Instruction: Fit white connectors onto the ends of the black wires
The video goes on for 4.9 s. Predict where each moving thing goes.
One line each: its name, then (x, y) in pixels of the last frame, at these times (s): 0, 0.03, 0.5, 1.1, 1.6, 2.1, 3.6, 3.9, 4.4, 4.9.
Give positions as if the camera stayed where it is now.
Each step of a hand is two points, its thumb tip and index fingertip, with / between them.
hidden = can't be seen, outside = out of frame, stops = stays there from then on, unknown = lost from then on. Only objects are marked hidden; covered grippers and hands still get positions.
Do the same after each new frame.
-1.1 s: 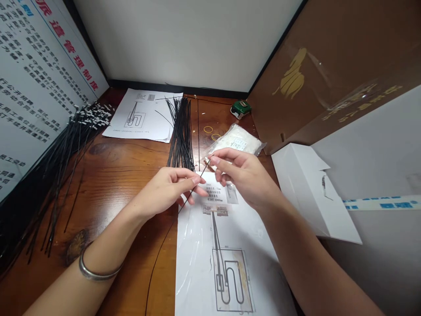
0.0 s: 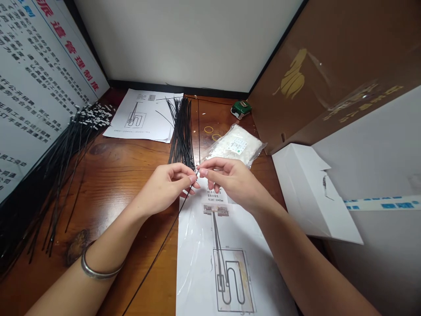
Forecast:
thin black wire: (163, 244) (163, 244) (152, 244) (146, 253) (145, 255) (144, 257) (142, 260) (141, 261) stops
small white connector: (198, 173) (198, 173) (193, 172) (188, 178) (186, 180) stops
left hand: (199, 178)/(198, 181) (199, 178)/(199, 180) (191, 173)/(189, 176) (189, 184)/(188, 186) (187, 183)/(185, 187) stops
right hand: (198, 171)/(197, 174) (198, 170)/(198, 174) (194, 169)/(193, 172) (188, 179)/(187, 177) (188, 181)/(187, 180) (188, 181)/(188, 183) (190, 180)/(191, 182) (187, 181)/(190, 182) stops

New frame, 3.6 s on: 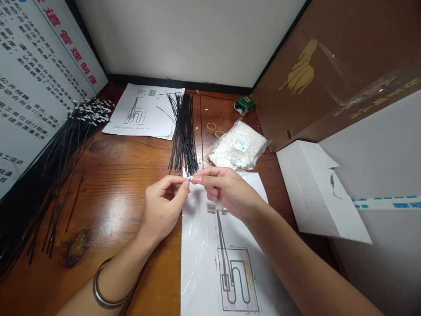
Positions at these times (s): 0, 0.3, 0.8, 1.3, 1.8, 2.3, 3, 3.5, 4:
thin black wire: (146, 262) (146, 263) (145, 265) (144, 265) (143, 266) (144, 266) (144, 268) (146, 265) (156, 259)
right hand: (194, 178)/(195, 180) (192, 179)/(194, 181) (191, 179)/(193, 182) (190, 179)/(191, 183) (191, 179)/(191, 182) (192, 181)/(191, 184) (192, 183)/(190, 186) (193, 179)/(192, 182) (203, 168)/(202, 171)

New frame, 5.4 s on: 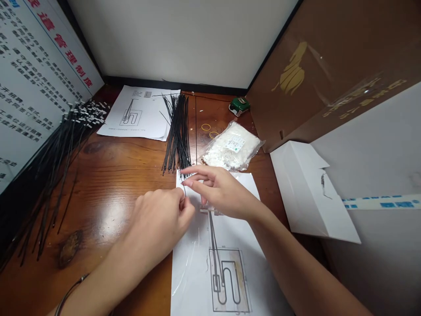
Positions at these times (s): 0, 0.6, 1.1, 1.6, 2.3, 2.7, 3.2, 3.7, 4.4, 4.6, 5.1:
thin black wire: (185, 194) (182, 202) (183, 204) (171, 229) (150, 251) (157, 251) (154, 248) (156, 251) (158, 254) (149, 260) (154, 255)
small white connector: (182, 179) (181, 191) (178, 191) hidden hidden hidden hidden hidden hidden hidden hidden
small white connector: hidden hidden hidden hidden hidden hidden hidden hidden (205, 163) (183, 186) (177, 184)
left hand: (183, 199)/(176, 215) (182, 209)/(177, 231) (188, 207)/(182, 227) (177, 185)/(175, 204) (173, 185)/(167, 206) (181, 197)/(174, 217) (179, 193)/(184, 193) (184, 197)/(188, 201) (180, 189)/(183, 203) (182, 190)/(184, 191) (179, 191)/(180, 191)
right hand: (190, 180)/(184, 169) (186, 191)/(178, 194) (187, 191)/(180, 198) (176, 225)/(168, 233) unknown

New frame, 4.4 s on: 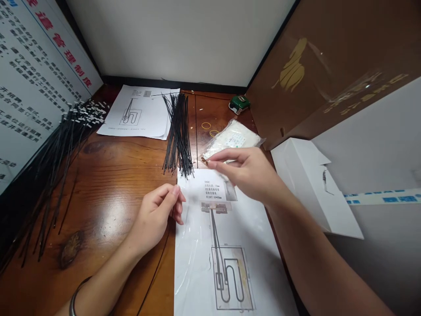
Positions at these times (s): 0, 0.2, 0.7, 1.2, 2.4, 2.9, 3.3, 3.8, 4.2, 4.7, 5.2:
thin black wire: (161, 253) (152, 259) (156, 254) (145, 261) (157, 259) (162, 257) (161, 256) (159, 256) (160, 257) (145, 268) (158, 258)
small white connector: (207, 162) (185, 184) (179, 182) (180, 188) (180, 185) stops
left hand: (182, 187)/(185, 202) (184, 188)/(185, 189) (181, 189)/(181, 190) (179, 187)/(178, 192) (180, 186)/(183, 191) (181, 187)/(185, 193) (184, 188)/(185, 193) (185, 191)/(185, 195) (185, 191)/(183, 195) (181, 191)/(180, 191) (180, 189)/(180, 191)
right hand: (210, 164)/(209, 167) (187, 185)/(188, 186) (180, 181)/(180, 184) (178, 190)/(181, 189) (179, 185)/(182, 183) (180, 183)/(180, 185) (178, 183)/(181, 184) (180, 181)/(182, 180) (180, 183)/(180, 184) (183, 184)/(177, 187) (182, 181)/(180, 184)

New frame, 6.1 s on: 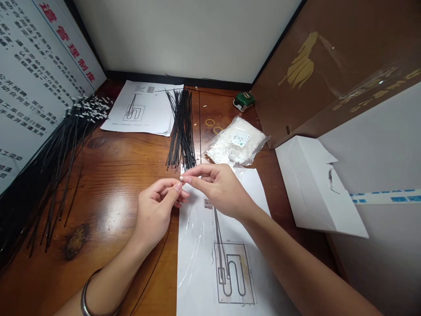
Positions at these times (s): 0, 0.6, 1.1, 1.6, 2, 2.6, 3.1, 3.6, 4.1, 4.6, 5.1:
thin black wire: (157, 252) (160, 252) (160, 251) (149, 260) (149, 259) (153, 255) (158, 252) (157, 251) (192, 231) (181, 245) (178, 248)
small white connector: (182, 179) (182, 180) (181, 180) (180, 180) (180, 182) (182, 181) (182, 182) (181, 183) (210, 154) (185, 183) (183, 186)
right hand: (184, 178)/(182, 183) (184, 178)/(183, 182) (184, 179)/(182, 183) (186, 181)/(183, 186) (188, 183)/(182, 186) (186, 180)/(185, 183) (188, 184)/(184, 187) (187, 184)/(183, 187) (213, 156)/(213, 158) (190, 183)/(188, 187) (189, 186)/(186, 190)

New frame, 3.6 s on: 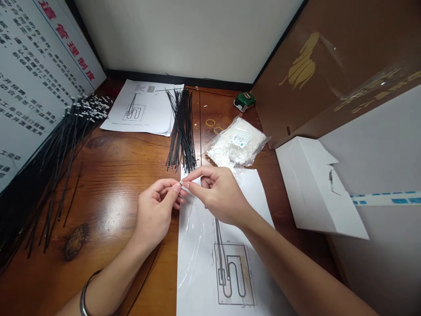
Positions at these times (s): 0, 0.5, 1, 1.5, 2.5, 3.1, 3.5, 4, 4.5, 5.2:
thin black wire: (157, 253) (193, 232) (181, 246) (178, 250) (196, 203) (55, 122) hidden hidden hidden hidden
small white connector: (181, 183) (211, 154) (186, 184) (184, 186) (246, 129) hidden hidden hidden hidden hidden
small white connector: hidden hidden hidden hidden hidden hidden hidden hidden (233, 148) (207, 164)
left hand: (183, 184)/(183, 188) (187, 188)/(192, 192) (187, 188)/(188, 193) (186, 189)/(187, 193) (198, 204)/(201, 206) (72, 119)/(66, 120) (173, 164)/(165, 171) (166, 171)/(164, 182) (187, 185)/(167, 197) (182, 157)/(175, 163)
right hand: (187, 184)/(184, 188) (214, 156)/(214, 159) (190, 184)/(188, 188) (189, 186)/(187, 191) (246, 131)/(245, 132) (237, 159)/(229, 153) (233, 157)/(228, 156) (234, 156)/(228, 158) (236, 151)/(234, 153) (210, 165)/(209, 168)

